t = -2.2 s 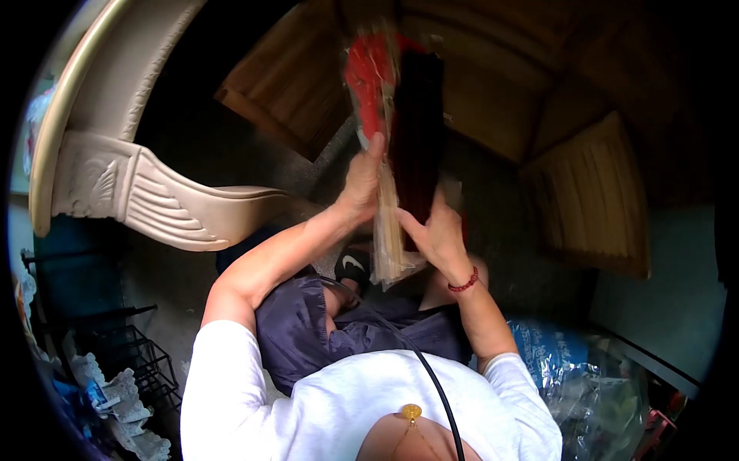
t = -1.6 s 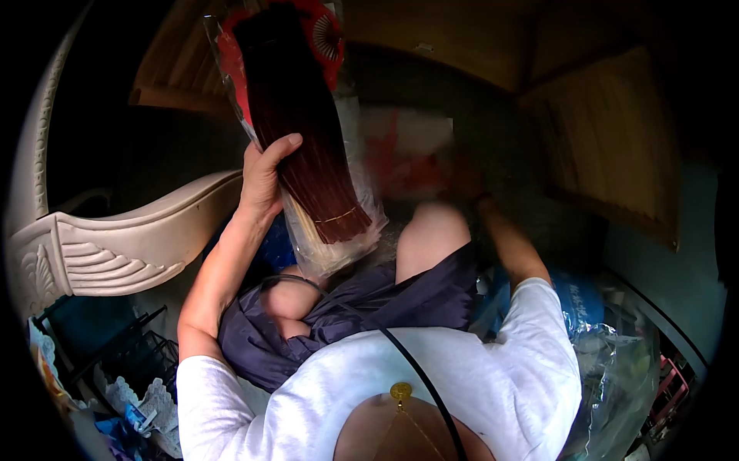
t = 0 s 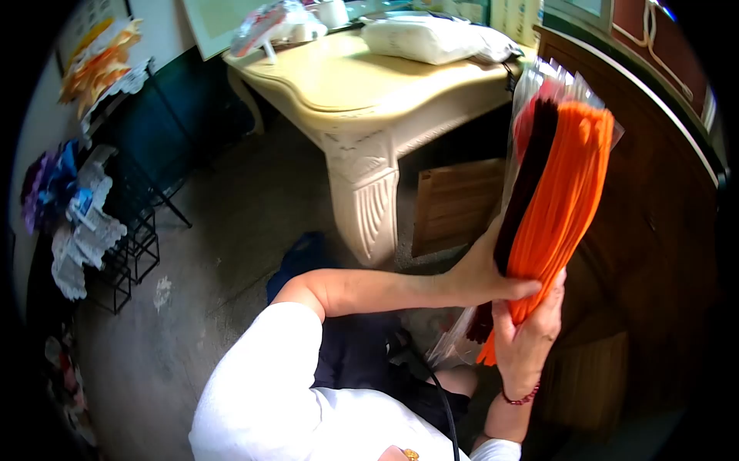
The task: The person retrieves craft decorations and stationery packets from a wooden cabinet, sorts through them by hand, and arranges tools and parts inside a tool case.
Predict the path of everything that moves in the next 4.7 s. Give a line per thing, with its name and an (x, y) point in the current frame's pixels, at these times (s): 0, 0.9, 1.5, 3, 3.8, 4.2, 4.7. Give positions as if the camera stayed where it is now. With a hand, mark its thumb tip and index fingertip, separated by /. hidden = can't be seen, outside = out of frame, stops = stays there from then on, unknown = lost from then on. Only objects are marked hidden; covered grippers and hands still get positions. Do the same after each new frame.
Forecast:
orange pipe cleaner bundle: (557, 213) (299, 52) hidden hidden hidden (338, 36) (338, 36)
translucent bubble bag with red markings: (462, 335) (462, 335) (455, 328) (449, 320) (458, 314) (472, 321) hidden
red sticker sheet packet: hidden hidden hidden (478, 315) (507, 320) (552, 341) (512, 306)
left hand: (537, 285)/(525, 205) (358, 37)/(357, 9) (463, 196)/(488, 161) (477, 307)/(477, 306) (469, 289)/(469, 285) (482, 301)/(485, 291) (503, 249)/(516, 265)
right hand: (505, 298)/(560, 259) (514, 354)/(510, 351) (479, 352)/(475, 351) (463, 336)/(467, 327) (517, 338)/(516, 332) (570, 369)/(570, 362) (505, 364)/(509, 348)

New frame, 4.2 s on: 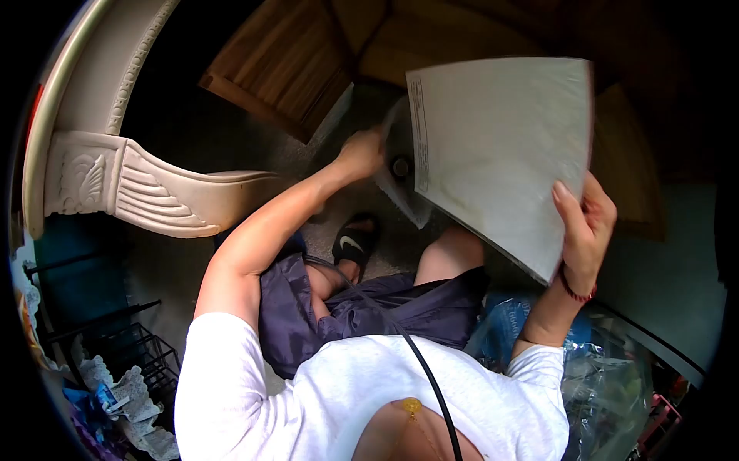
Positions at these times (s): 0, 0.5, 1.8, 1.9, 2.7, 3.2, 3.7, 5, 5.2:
translucent bubble bag with red markings: (401, 167) hidden (448, 154) (450, 153) (530, 0) hidden hidden hidden hidden
red sticker sheet packet: (502, 156) (388, 153) (322, 139) (328, 131) outside hidden hidden hidden hidden
left hand: (385, 145)/(381, 132) (296, 94)/(354, 90) (285, 152)/(288, 135) unknown
right hand: (560, 188)/(554, 176) (449, 238)/(430, 221) (493, 166)/(494, 167) (497, 158)/(495, 161) (483, 130)/(478, 127) unknown

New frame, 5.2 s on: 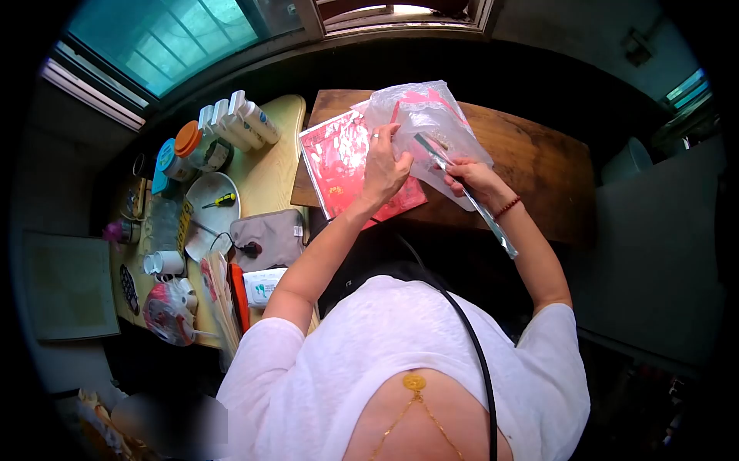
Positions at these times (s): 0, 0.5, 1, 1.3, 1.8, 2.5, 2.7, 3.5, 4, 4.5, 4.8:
translucent bubble bag with red markings: (427, 136) (436, 141) (444, 172) (440, 165) (447, 145) (450, 142) (433, 137) (432, 151) stops
slim packet of green floral wire: (465, 194) (482, 222) (453, 227) (466, 226) (503, 249) (482, 208) (482, 208) (469, 211) hidden hidden hidden
thin wooden stick: hidden hidden hidden hidden (443, 143) (439, 138) (431, 141) (507, 214) (352, 215) hidden hidden
left hand: (403, 150)/(396, 125) (400, 143)/(394, 120) (402, 174)/(417, 162) (431, 209)/(415, 175) (415, 112)/(414, 98) (430, 115)/(430, 103) (426, 129)/(428, 119) (446, 202)/(448, 193) (349, 200)/(361, 203) (204, 297)/(205, 298) (215, 242)/(206, 241)
right hand: (450, 168)/(440, 165) (489, 223)/(474, 222) (476, 249)/(462, 246) (497, 257)/(488, 256) (497, 221)/(487, 219) (435, 154)/(432, 156) (432, 143)/(430, 134) (533, 247)/(526, 252) (438, 218)/(427, 223) (410, 209)/(403, 214) (433, 214)/(427, 218)

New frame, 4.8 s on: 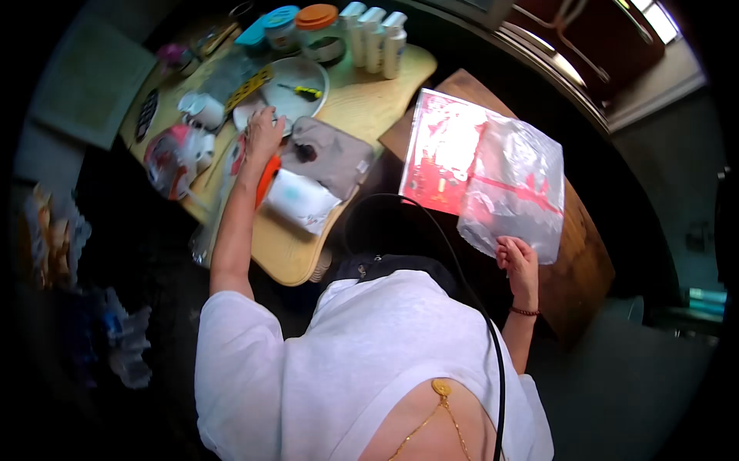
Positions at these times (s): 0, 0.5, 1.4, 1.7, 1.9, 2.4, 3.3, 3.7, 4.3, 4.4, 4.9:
translucent bubble bag with red markings: (515, 190) (516, 190) (534, 185) (545, 182) (544, 187) (543, 180) (522, 188) stops
red sticker sheet packet: (445, 152) (445, 152) (445, 152) (445, 152) (445, 152) (445, 152) (430, 147) (402, 155) (366, 164) (372, 154) (454, 158)
left hand: (289, 121)/(279, 113) (509, 237)/(523, 227) (575, 168)/(576, 163) (581, 155)/(581, 150) (580, 166)/(581, 161) (567, 175)/(567, 170) (407, 168)/(404, 164) (359, 185)/(361, 179) (305, 184)/(318, 177) (313, 182)/(324, 170) (405, 169)/(416, 165)
right hand: (508, 240)/(499, 240) (523, 261)/(522, 256) (574, 219)/(578, 203) (590, 206)/(594, 188) (554, 178)/(554, 161) (544, 168)/(546, 153) (526, 257)/(523, 256) (470, 209)/(465, 196) (402, 205)/(398, 200) (406, 209)/(402, 203) (499, 235)/(489, 219)

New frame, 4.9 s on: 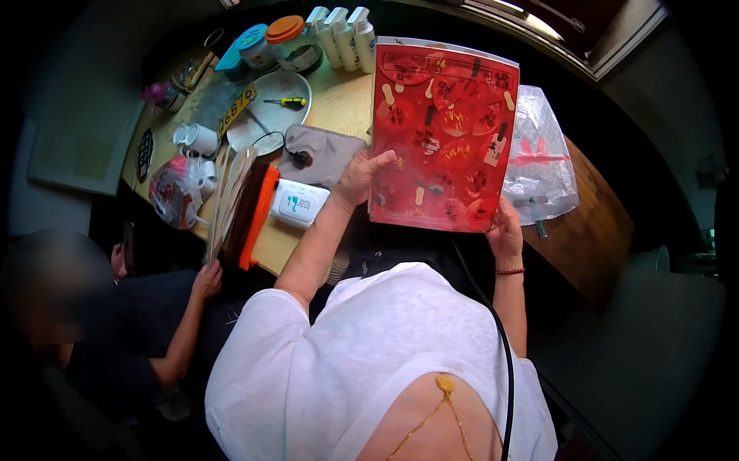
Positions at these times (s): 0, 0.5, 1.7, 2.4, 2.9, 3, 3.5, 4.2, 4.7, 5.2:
clear packets of bamboo fan kits: (230, 202) (230, 202) (230, 202) (230, 202) (230, 202) (230, 202) (274, 192) (285, 211) (290, 211) (292, 214)
translucent bubble bag with red markings: (537, 156) (537, 156) (519, 147) (496, 129) (495, 150) (495, 150) (496, 151) (504, 149) stops
red sticker sheet packet: (442, 136) (538, 173) (529, 280) (528, 220) (500, 157) (497, 155) hidden hidden hidden hidden
left hand: (391, 155)/(401, 149) (495, 174)/(505, 174) (516, 171)/(512, 169) (504, 183)/(499, 179) (504, 226)/(509, 221) (490, 219)/(494, 209) (255, 197)/(232, 199) (266, 217)/(266, 208) (281, 219)/(259, 216) (281, 225)/(274, 215)
right hand: (500, 203)/(488, 190) (529, 242)/(535, 225) (563, 324)/(568, 303) (555, 258)/(559, 243) (532, 186)/(528, 177) (532, 185)/(528, 178) (505, 223)/(501, 219) (297, 221)/(318, 229) (289, 233)/(306, 246) (281, 239)/(285, 236)

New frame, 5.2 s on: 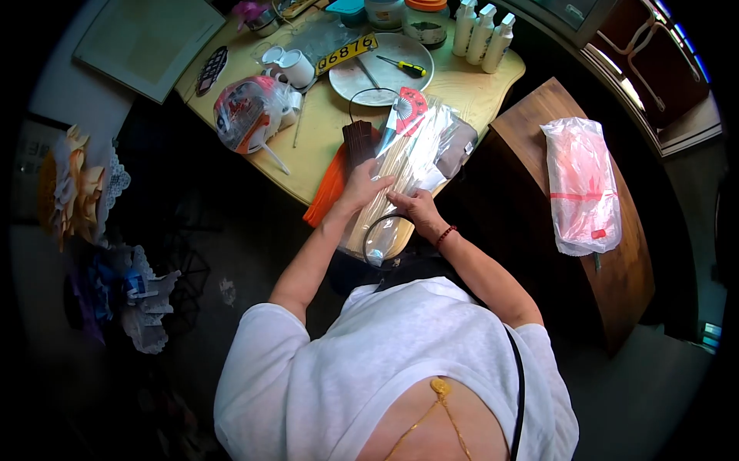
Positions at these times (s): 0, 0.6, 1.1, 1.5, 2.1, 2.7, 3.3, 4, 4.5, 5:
clear packets of bamboo fan kits: (398, 173) (405, 127) (649, 179) (632, 299) (588, 289) (597, 265) (590, 248) (598, 256) stops
dark maroon pipe cleaner bundle: (359, 150) (359, 150) (359, 150) (359, 150) (359, 150) (359, 150) (359, 150) (341, 159) (417, 132) (639, 228)
orange pipe cleaner bundle: (327, 188) (327, 188) (327, 188) (327, 188) (327, 188) (327, 188) (327, 188) (316, 196) (452, 114) (662, 222)
left hand: (391, 179)/(381, 167) (398, 146)/(390, 118) (634, 147)/(620, 101) (587, 244)/(593, 236) (604, 224)/(612, 215) (610, 249)/(626, 239) (541, 218)/(548, 193) (343, 189)/(322, 171) (437, 159)/(427, 134) (597, 286)/(622, 224)
right hand: (392, 194)/(390, 192) (398, 170)/(398, 151) (607, 166)/(607, 142) (614, 331)/(615, 313) (597, 341)/(591, 320) (609, 273)/(602, 254) (603, 216)/(610, 203) (602, 253)/(605, 245) (511, 188)/(516, 162) (614, 249)/(612, 230)

